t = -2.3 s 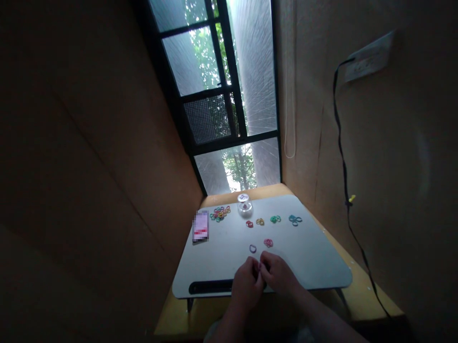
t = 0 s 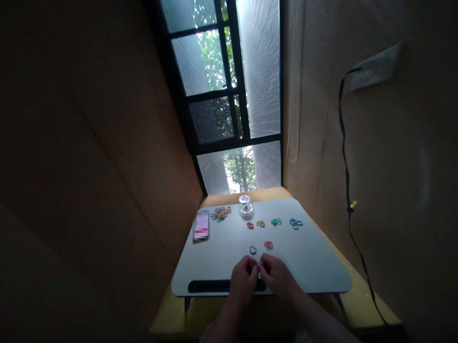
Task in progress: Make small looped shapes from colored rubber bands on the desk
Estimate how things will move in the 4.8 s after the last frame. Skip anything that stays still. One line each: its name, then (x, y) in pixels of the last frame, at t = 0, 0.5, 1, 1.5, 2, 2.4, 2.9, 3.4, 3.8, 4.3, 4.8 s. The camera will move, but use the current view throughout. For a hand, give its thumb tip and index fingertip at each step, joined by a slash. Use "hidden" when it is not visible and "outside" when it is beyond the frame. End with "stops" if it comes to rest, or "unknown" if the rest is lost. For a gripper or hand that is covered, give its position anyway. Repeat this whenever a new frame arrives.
pink rubber band loop: (258, 265) (259, 268) (260, 268) (259, 268) (260, 267) (260, 267) (260, 272) (261, 274) (261, 269) stops
left hand: (257, 266)/(257, 269) (258, 267)/(258, 271) (257, 271)/(259, 274) (258, 270)/(259, 273) (258, 269)/(259, 273) (258, 269)/(258, 273) (259, 274)/(259, 279) (261, 276)/(261, 282) (262, 271)/(260, 277) stops

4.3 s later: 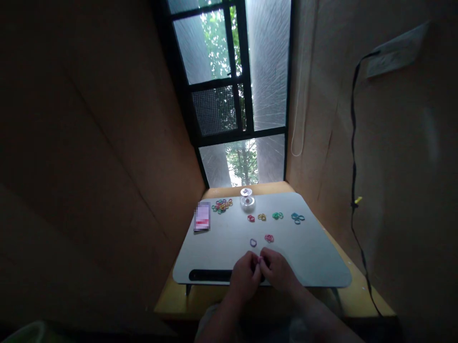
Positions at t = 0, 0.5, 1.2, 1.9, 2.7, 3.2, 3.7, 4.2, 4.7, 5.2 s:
left hand: (259, 262)/(258, 267) (259, 263)/(258, 266) (260, 263)/(259, 268) (262, 262)/(260, 268) (254, 264)/(261, 260) (253, 267)/(261, 255) (254, 266)/(259, 259) (254, 267)/(259, 260) (255, 267)/(259, 262) (255, 266)/(258, 258)

